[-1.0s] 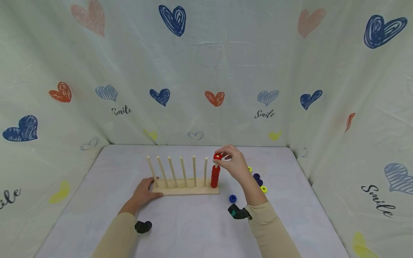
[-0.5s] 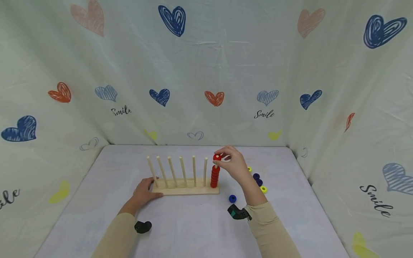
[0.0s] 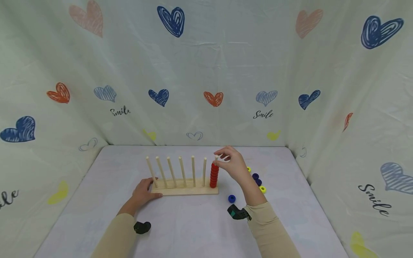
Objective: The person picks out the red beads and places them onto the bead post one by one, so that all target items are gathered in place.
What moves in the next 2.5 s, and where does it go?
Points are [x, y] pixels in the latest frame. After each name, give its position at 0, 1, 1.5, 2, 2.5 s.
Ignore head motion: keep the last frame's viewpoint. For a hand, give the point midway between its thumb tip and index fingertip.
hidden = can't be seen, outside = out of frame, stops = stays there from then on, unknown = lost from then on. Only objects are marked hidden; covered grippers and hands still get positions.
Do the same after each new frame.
left hand: [156, 189] [155, 189] [153, 189] [150, 185] [146, 182]
right hand: [212, 159] [216, 161] [219, 163] [223, 166] [224, 169]

